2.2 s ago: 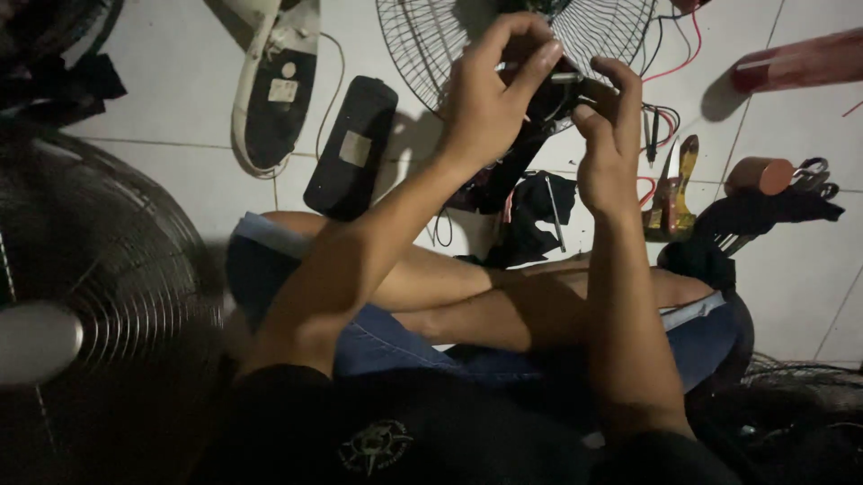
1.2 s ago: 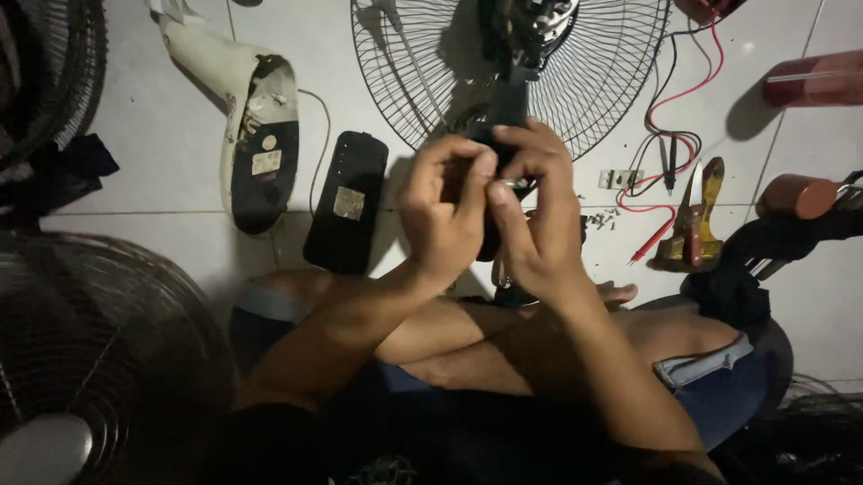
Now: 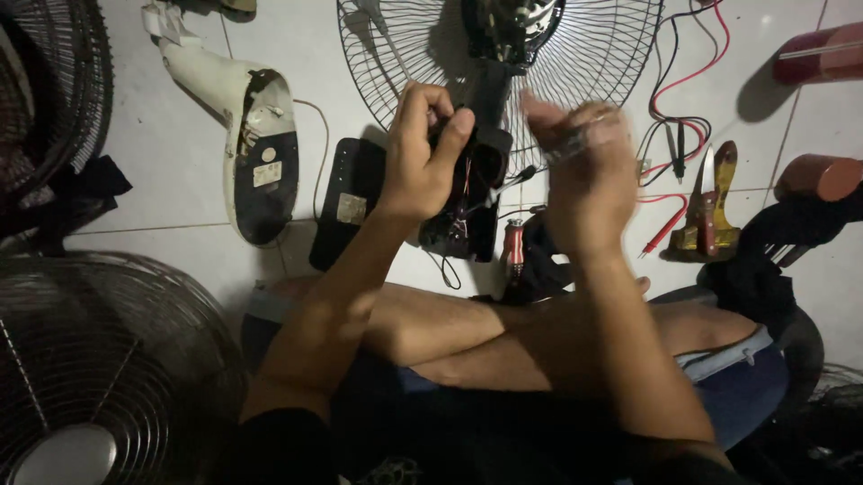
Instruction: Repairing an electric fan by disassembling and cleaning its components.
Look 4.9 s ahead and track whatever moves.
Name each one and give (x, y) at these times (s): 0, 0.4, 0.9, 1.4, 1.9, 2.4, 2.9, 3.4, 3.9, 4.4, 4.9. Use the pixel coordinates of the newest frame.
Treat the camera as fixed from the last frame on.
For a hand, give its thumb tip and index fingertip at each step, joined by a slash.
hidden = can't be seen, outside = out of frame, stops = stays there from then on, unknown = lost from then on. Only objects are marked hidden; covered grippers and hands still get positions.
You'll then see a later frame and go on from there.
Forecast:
black plastic fan base housing: (472, 175) (472, 175) (472, 175) (488, 175) (519, 179) (512, 181) (517, 178) (502, 178) (492, 178) stops
black knob with threaded shaft: (438, 124) (436, 123) (454, 122) (441, 127) hidden hidden hidden (439, 102) (455, 107) stops
small silver metal fastener: (573, 143) (571, 129) (526, 108) (531, 106) (591, 111) (552, 124) (561, 105) (579, 82) hidden hidden hidden
left hand: (462, 115)/(450, 114) (465, 119)/(452, 114) (474, 143)/(470, 113) (431, 106)/(459, 87) (484, 121)/(485, 78) (528, 121)/(532, 98) (538, 154)/(530, 107) (453, 114)/(450, 94) (472, 119)/(468, 82) (469, 112)/(470, 71) (471, 119)/(473, 88)
right hand: (604, 122)/(590, 122) (582, 87)/(575, 89) (529, 117)/(528, 107) (540, 116)/(544, 104) (582, 122)/(579, 104) (541, 144)/(543, 121) (555, 126)/(552, 110) (607, 95)/(586, 80) (569, 115)/(544, 104) (526, 117)/(524, 108) (523, 119)/(515, 107)

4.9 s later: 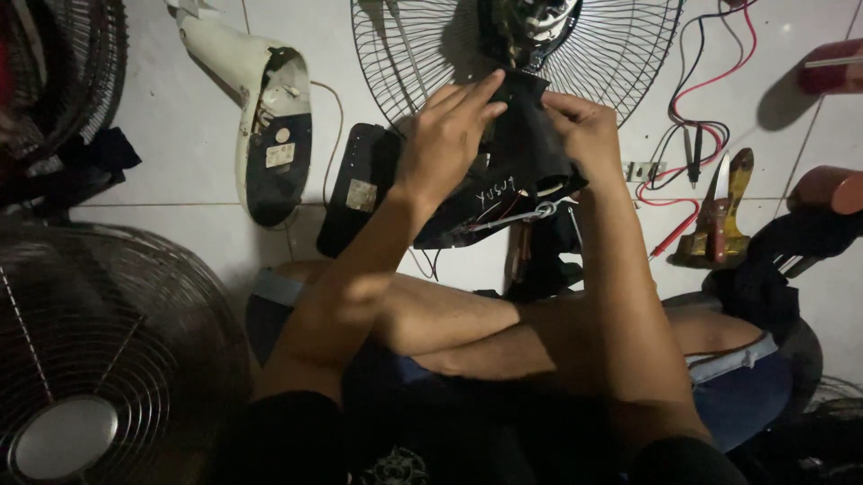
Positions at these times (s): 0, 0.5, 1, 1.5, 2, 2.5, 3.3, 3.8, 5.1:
black knob with threaded shaft: (487, 94) (490, 93) hidden hidden hidden hidden hidden hidden (484, 74)
left hand: (497, 108)/(501, 77) (496, 100)/(491, 67) (487, 96)/(484, 63) (471, 84)/(466, 44) (489, 92)/(488, 56) (492, 100)/(505, 63) (500, 92)/(500, 70) (487, 81)/(489, 65) (480, 77)/(473, 31)
right hand: (547, 112)/(539, 101) (550, 111)/(546, 96) (577, 110)/(553, 124) (561, 142)/(581, 137) (577, 141)/(593, 123) (568, 139)/(583, 127) (555, 142)/(580, 139) (558, 120)/(556, 121) (551, 109)/(589, 124)

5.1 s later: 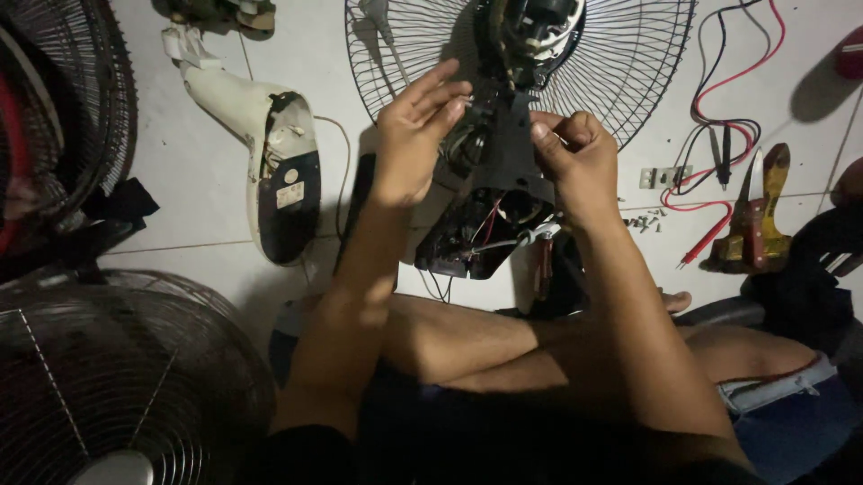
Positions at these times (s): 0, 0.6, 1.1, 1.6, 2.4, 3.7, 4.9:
black plastic fan base housing: (499, 191) (496, 193) (488, 189) (476, 186) (464, 171) (501, 137) (530, 144)
black knob with threaded shaft: (467, 105) (471, 107) (460, 103) (454, 106) (453, 93) hidden (461, 74)
left hand: (462, 110)/(449, 64) (464, 114)/(468, 93) (459, 106)/(461, 84) (452, 100)/(459, 93) (447, 91)/(449, 84) (451, 77)/(452, 66) (450, 82)/(445, 59)
right hand: (539, 135)/(581, 147) (538, 134)/(581, 146) (531, 139)/(580, 146) (524, 144)/(576, 151) (496, 161)/(542, 163) (516, 164)/(529, 138) (561, 148)/(564, 144)

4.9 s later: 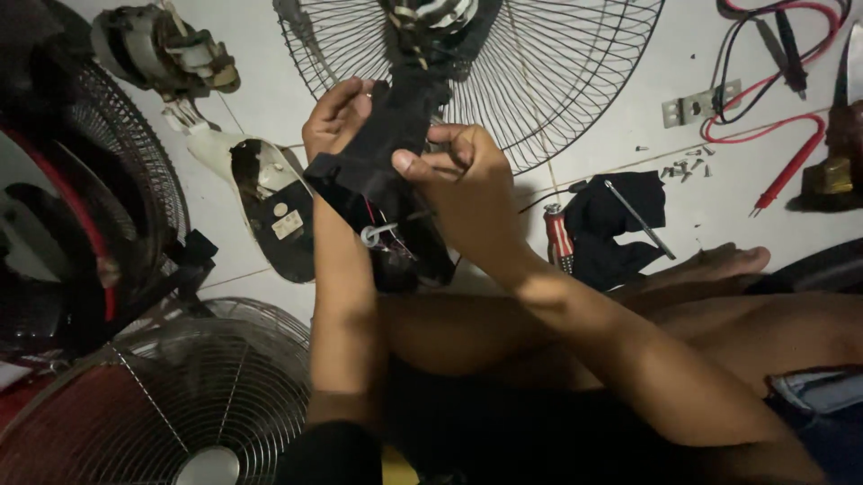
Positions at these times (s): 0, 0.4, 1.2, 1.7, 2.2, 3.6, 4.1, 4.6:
left hand: (364, 104)/(356, 84) (357, 107)/(340, 79) (358, 98)/(361, 86) (364, 94)/(371, 92) (362, 96)/(368, 90) (362, 94)/(365, 65) (368, 106)/(353, 62) (375, 101)/(379, 82)
right hand: (410, 164)/(437, 149) (394, 162)/(430, 133) (396, 162)/(431, 137) (399, 161)/(432, 137) (395, 165)/(431, 140) (412, 163)/(442, 142) stops

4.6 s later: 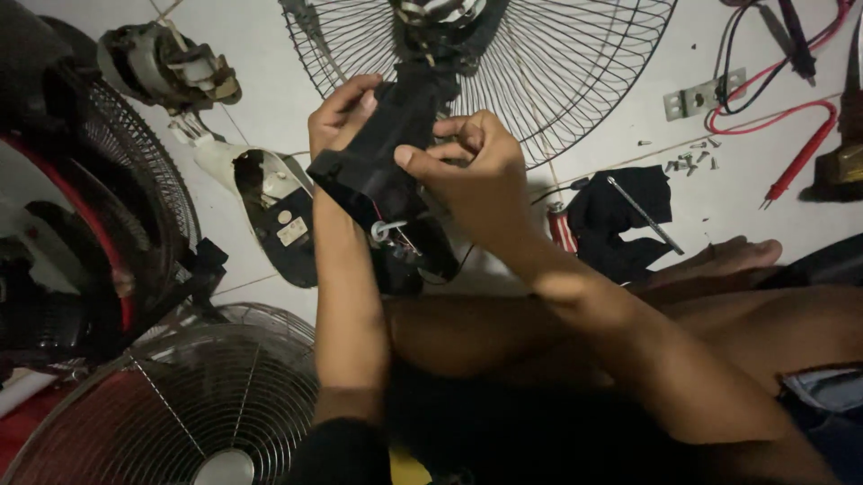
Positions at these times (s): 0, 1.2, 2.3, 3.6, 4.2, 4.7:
left hand: (372, 102)/(375, 82) (383, 104)/(379, 82) (382, 105)/(384, 82) (387, 117)/(384, 69) (377, 85)/(398, 105) (382, 88)/(402, 83)
right hand: (409, 161)/(441, 136) (420, 161)/(450, 143) (423, 141)/(449, 142) stops

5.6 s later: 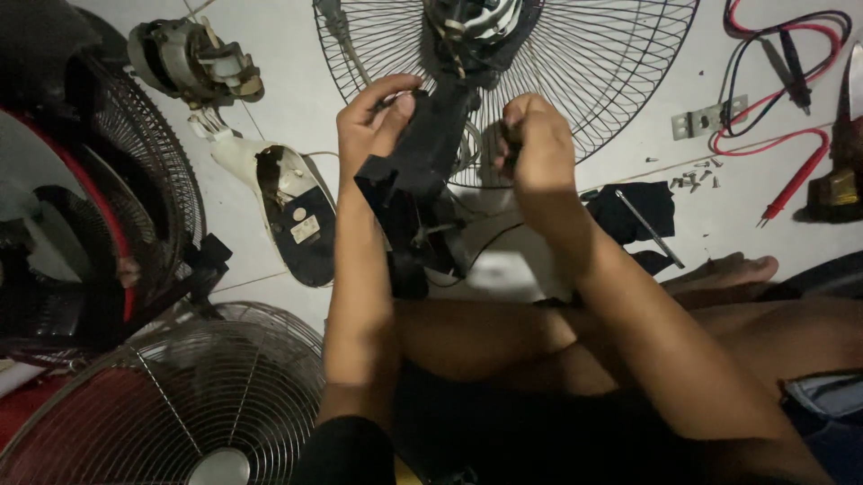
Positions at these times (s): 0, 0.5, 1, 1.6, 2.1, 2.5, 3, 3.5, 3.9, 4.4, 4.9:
small silver metal fastener: hidden (511, 109) (482, 109) (481, 112) (477, 113) stops
left hand: (411, 101)/(412, 84) (418, 112)/(418, 90) (414, 122)/(402, 84) (416, 111)/(422, 89) (419, 127)/(422, 99) (422, 126)/(422, 112) (417, 135)/(416, 78) (405, 116)/(408, 70) (404, 99)/(415, 68) (423, 110)/(427, 91) (418, 102)/(424, 102)
right hand: (527, 122)/(507, 124) (505, 113)/(513, 98) (485, 122)/(486, 110) (482, 127)/(485, 110) (479, 127)/(480, 113) (479, 128)/(479, 112) (480, 126)/(478, 112) stops

